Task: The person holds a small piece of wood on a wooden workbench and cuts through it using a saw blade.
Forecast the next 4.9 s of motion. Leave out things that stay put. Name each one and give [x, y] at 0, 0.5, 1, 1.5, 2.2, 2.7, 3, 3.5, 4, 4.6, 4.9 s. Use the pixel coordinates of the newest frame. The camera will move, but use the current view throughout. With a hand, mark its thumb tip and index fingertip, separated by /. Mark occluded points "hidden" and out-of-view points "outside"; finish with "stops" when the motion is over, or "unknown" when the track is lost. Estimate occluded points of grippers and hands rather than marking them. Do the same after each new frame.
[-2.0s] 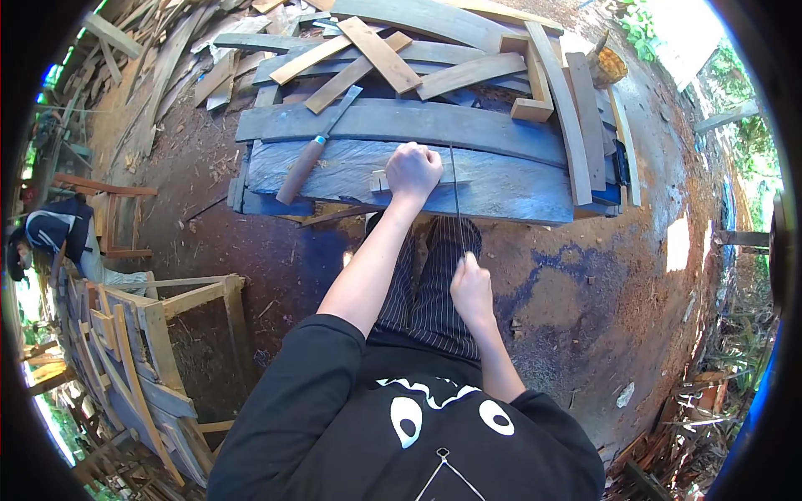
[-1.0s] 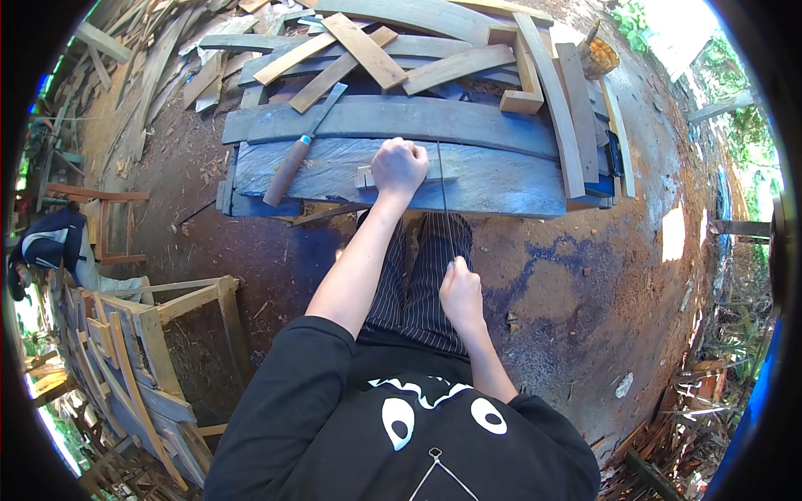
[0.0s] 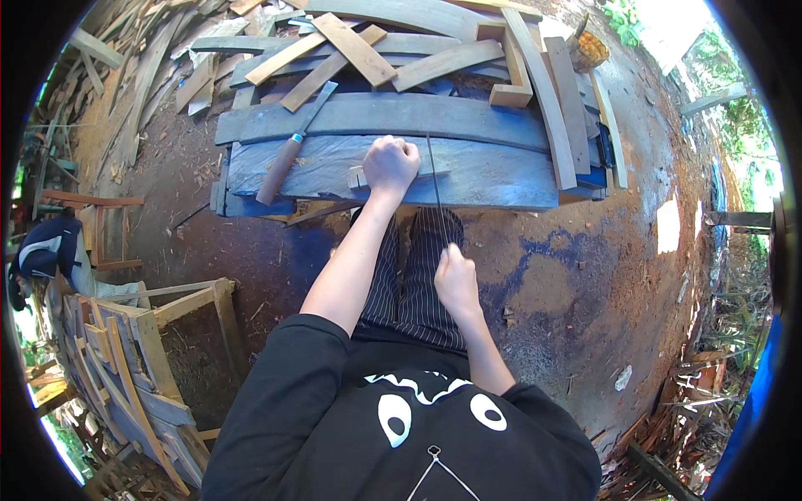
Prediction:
thin metal saw blade: [436, 195] [438, 201] [434, 168] [427, 152] [479, 183] [441, 205] [440, 207] [426, 173] [436, 198] [436, 196] [428, 167]
small notched piece of wood: [422, 170] [422, 166] [423, 165] [418, 168] [412, 167] [401, 167] [412, 168] [415, 166] [416, 171] stops
left hand: [407, 146]/[403, 154] [405, 144]/[401, 153] [406, 142]/[402, 152] [406, 145]/[402, 155] [406, 162]/[395, 153] [405, 179]/[399, 155] [406, 180]/[403, 156] [396, 175]/[401, 168] [403, 182]/[403, 172] [406, 185]/[405, 170] [407, 184]/[408, 166]
right hand: [444, 249]/[446, 254] [449, 259]/[451, 265] [443, 228]/[447, 236] [437, 202]/[439, 211] [484, 249]/[483, 253] [454, 270]/[458, 271] [454, 273]/[458, 274] [441, 240]/[444, 238] [455, 261]/[458, 258] [450, 258]/[453, 255] [443, 230]/[447, 232]

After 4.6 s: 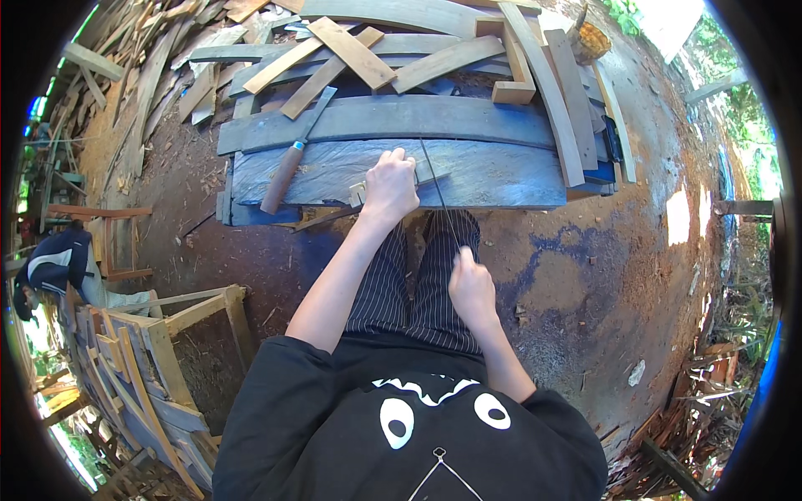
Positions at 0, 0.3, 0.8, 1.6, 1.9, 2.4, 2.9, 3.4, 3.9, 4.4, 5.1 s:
thin metal saw blade: [440, 198] [430, 168] [430, 155] [443, 211] [431, 159] [446, 177] [451, 196] [435, 185] [439, 193] [439, 156] [433, 142]
small notched piece of wood: [421, 174] [420, 175] [425, 178] [417, 171] [423, 169] [413, 153] [416, 154] [420, 155] [422, 158] [436, 171] [436, 167]
left hand: [409, 188]/[407, 173] [410, 186]/[410, 169] [413, 190]/[413, 176] [402, 183]/[402, 168] [411, 184]/[409, 166] [406, 146]/[398, 148] unknown
right hand: [456, 260]/[460, 257] [448, 232]/[453, 233] [447, 216]/[452, 221] [462, 266]/[466, 267] [452, 216]/[457, 219] [467, 241]/[470, 245] [472, 261]/[476, 262] [454, 247]/[458, 251] [455, 255]/[459, 254] [447, 216]/[454, 221] [448, 201]/[453, 207]

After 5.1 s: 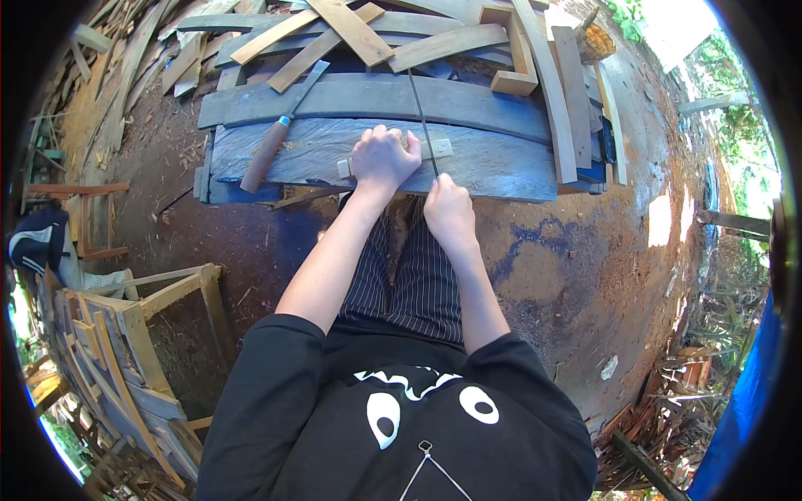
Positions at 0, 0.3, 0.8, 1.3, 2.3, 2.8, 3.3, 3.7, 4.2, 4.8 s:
thin metal saw blade: [424, 125] [438, 185] [435, 181] [439, 193] [443, 177] [448, 202] [443, 195] [438, 145] [437, 131] [432, 127]
right hand: [435, 187]/[440, 194] [447, 244]/[452, 247] [446, 242]/[450, 245] [449, 257]/[452, 260] [450, 241]/[453, 246] [456, 266]/[459, 268] [453, 256]/[456, 260] [447, 210]/[449, 217] [443, 193]/[447, 202] [445, 190]/[447, 198]

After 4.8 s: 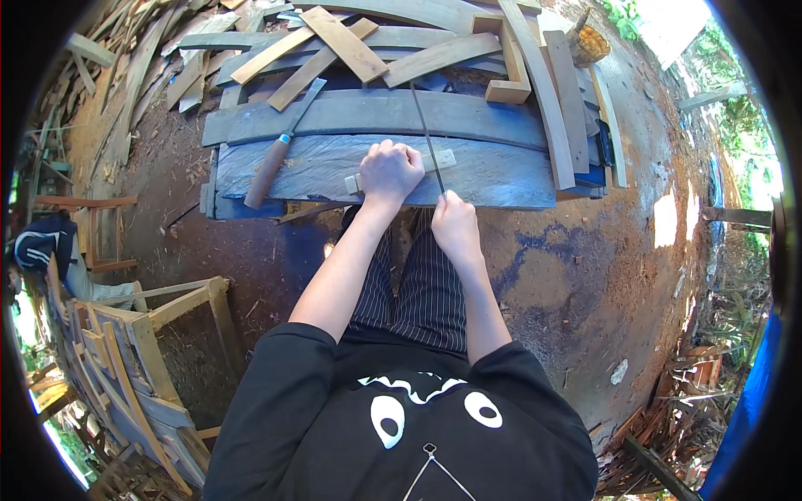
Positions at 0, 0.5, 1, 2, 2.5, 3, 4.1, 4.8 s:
thin metal saw blade: [429, 140] [434, 172] [439, 200] [428, 141] [427, 141] [434, 181] [434, 189] [429, 151]
right hand: [443, 201]/[446, 210] [449, 233]/[452, 240] [454, 260]/[457, 265] [437, 204]/[442, 213] [439, 206]/[442, 212] [446, 240]/[449, 247] [445, 247]/[448, 253] [438, 215]/[442, 222]

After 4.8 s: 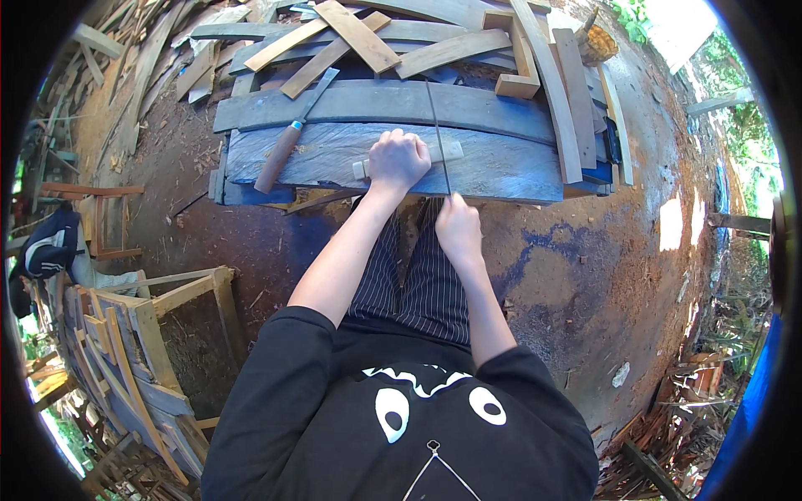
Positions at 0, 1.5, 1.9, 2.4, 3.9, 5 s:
thin metal saw blade: [440, 142] [441, 128] [457, 189] [443, 141] [511, 174] [449, 188]
small notched piece of wood: [434, 155] [439, 152] [435, 150] [436, 152] [431, 148] [422, 139]
left hand: [415, 141]/[408, 147] [420, 142]/[414, 150] [413, 138]/[408, 146] [415, 138]/[409, 147] [408, 130]/[402, 137] [401, 124]/[396, 132]
right hand: [447, 205]/[451, 213] [452, 187]/[455, 198] [472, 248]/[475, 259] [450, 200]/[452, 210] [517, 258]/[513, 263] [461, 250]/[465, 257]

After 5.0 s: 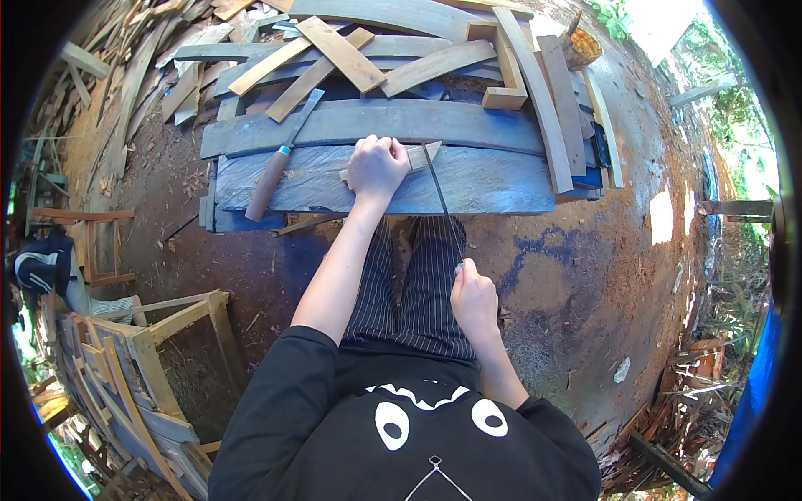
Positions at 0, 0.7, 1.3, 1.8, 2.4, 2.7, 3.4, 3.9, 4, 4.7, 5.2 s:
thin metal saw blade: [444, 207] [441, 196] [440, 194] [447, 211] [444, 206] [431, 159] [427, 155] [427, 148] [425, 152] [435, 189] [432, 180]
right hand: [459, 268]/[463, 274] [455, 255]/[459, 259] [455, 252]/[459, 257] [460, 270]/[465, 273] [459, 264]/[463, 269] [446, 216]/[451, 224] [445, 214]/[450, 219] [444, 210]/[448, 216] [443, 212]/[447, 218] [449, 247]/[454, 251] [447, 238]/[452, 240]

